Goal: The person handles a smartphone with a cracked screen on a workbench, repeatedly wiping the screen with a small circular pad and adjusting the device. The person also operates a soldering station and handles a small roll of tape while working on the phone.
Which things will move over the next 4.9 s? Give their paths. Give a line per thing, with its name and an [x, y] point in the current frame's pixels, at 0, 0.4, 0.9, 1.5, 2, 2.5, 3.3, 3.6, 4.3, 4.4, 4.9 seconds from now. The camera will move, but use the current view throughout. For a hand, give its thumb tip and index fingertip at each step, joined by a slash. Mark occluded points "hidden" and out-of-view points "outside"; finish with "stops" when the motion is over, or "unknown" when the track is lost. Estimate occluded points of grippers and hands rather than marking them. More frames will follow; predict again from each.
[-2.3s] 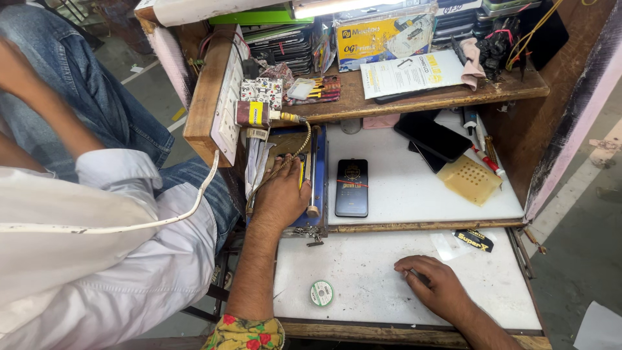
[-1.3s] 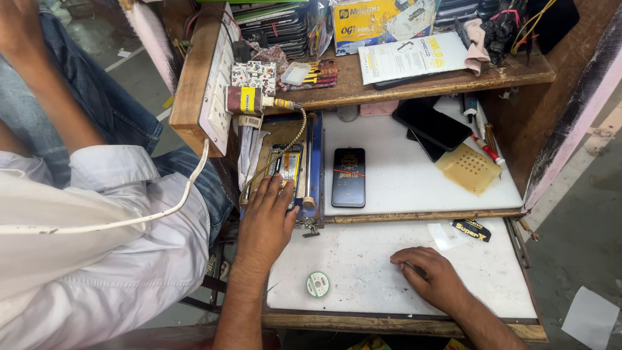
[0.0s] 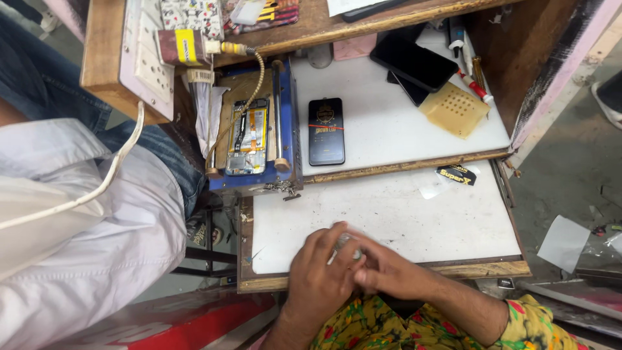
small green and white wire spool: [347, 249] [308, 252] [307, 255] [305, 259] [304, 263] [297, 265] [293, 269] [297, 268] [298, 280] [296, 280] [236, 293]
left hand: [354, 262]/[350, 239] [331, 256]/[314, 238] [320, 262]/[317, 242] [307, 262]/[288, 255] [302, 263]/[287, 250] [300, 270]/[286, 254] [295, 269]/[281, 258] [305, 267]/[288, 255] [302, 274]/[304, 263] [303, 276]/[299, 266] [230, 287]/[234, 277]
right hand: [360, 271]/[350, 246] [423, 247]/[415, 239] [489, 231]/[487, 226] [448, 252]/[443, 248] [433, 259]/[429, 254] [435, 251]/[433, 250] [444, 242]/[440, 242] [447, 240]/[443, 240] [446, 241]/[442, 241] [444, 243]/[439, 241] [418, 227]/[413, 225]

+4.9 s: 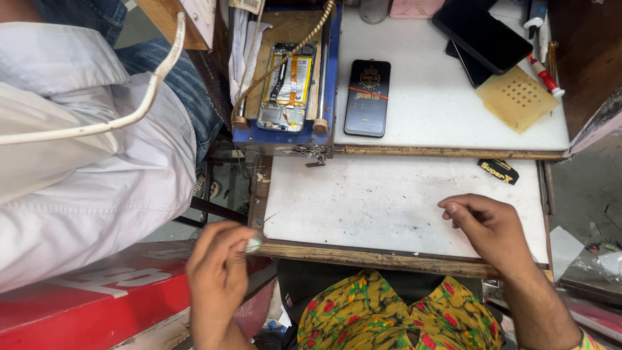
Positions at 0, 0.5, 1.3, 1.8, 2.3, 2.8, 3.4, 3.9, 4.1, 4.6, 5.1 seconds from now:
small green and white wire spool: [250, 244] [151, 277] [224, 253] [307, 254] [379, 308] [345, 303] [365, 266] [355, 250] [354, 245] [342, 234] [338, 229]
smartphone with cracked screen: [287, 87] [287, 87] [281, 83] [469, 204] [425, 224] [428, 217] stops
left hand: [246, 238]/[252, 228] [139, 269]/[141, 265] [219, 247]/[219, 236] [305, 249]/[313, 241] [369, 309]/[387, 300] [331, 306]/[358, 292] [350, 276]/[374, 255] [360, 250]/[361, 236] [359, 243]/[352, 230] [344, 230]/[333, 216] [340, 228]/[333, 211]
right hand: [450, 210]/[443, 206] [414, 173]/[413, 161] [316, 109]/[293, 85] [476, 156]/[462, 169] [397, 212]/[402, 196] [480, 293]/[477, 316] [423, 289]/[411, 310] [553, 222]/[544, 240] [553, 211]/[546, 233] [591, 210]/[582, 229] [606, 215]/[582, 225]

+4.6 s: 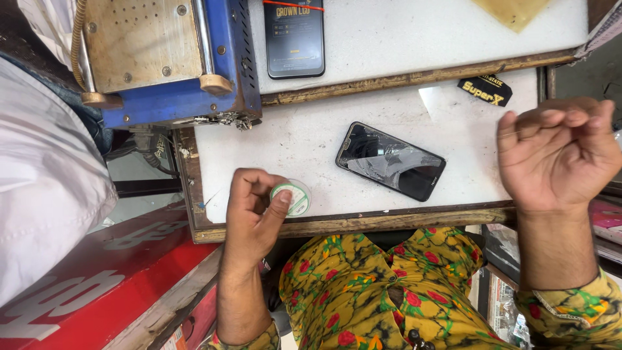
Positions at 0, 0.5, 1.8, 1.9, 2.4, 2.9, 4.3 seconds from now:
small green and white wire spool: [290, 198] [284, 192] [302, 184] [305, 187] [313, 185] [321, 183] hidden
left hand: [290, 193]/[275, 178] [286, 191]/[274, 171] [324, 198]/[331, 174] [326, 201]/[332, 178] [342, 205]/[345, 188] [335, 184]/[339, 177] [339, 209]/[348, 195]
right hand: [599, 115]/[585, 146] [621, 125]/[587, 142] [419, 160]/[419, 138] [424, 169]/[422, 139] [433, 186]/[429, 144] [437, 183]/[431, 146] [434, 181]/[462, 159]

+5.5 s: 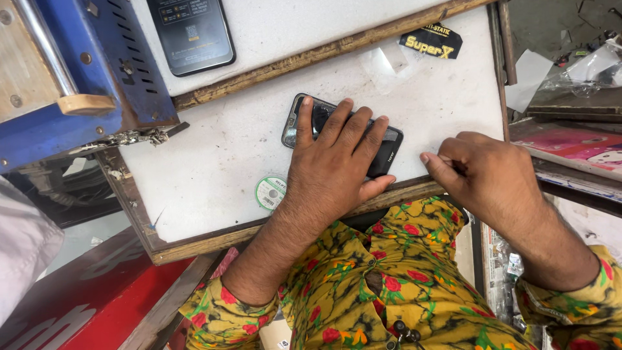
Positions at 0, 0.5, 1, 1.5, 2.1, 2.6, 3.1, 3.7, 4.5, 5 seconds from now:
small green and white wire spool: [272, 192] [272, 192] [272, 192] [293, 188] [314, 184] [315, 187] [291, 191] [282, 231] [259, 202] [259, 202]
left hand: [388, 185]/[381, 120] [391, 185]/[381, 119] [391, 184]/[382, 119] [391, 183]/[380, 121] [350, 184]/[327, 155] [329, 182]/[313, 158] [305, 186]/[285, 165] [293, 225]/[275, 203] [378, 185]/[387, 125] [379, 177]/[378, 118]
right hand: [426, 159]/[445, 163] [434, 187]/[449, 188] [434, 221]/[453, 228] [421, 258]/[437, 263] [393, 195]/[419, 148] [363, 176]/[392, 124] [362, 177]/[391, 125] [361, 177]/[389, 125] [497, 159]/[481, 165] [437, 156]/[463, 163]

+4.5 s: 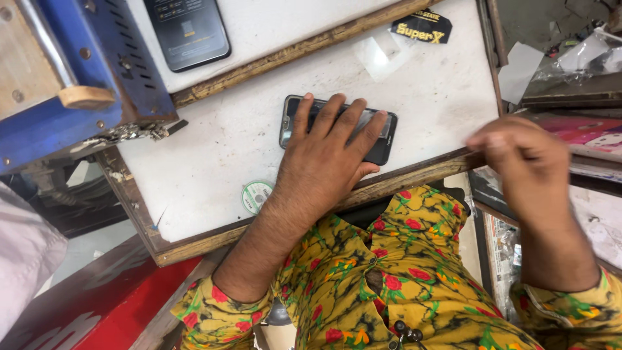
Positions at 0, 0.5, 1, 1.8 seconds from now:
left hand: [376, 174]/[382, 113] [378, 167]/[373, 107] [304, 194]/[276, 166] [316, 256]/[307, 224]
right hand: [495, 141]/[479, 148] [435, 142]/[461, 149] [408, 165]/[419, 107] [366, 167]/[367, 106]

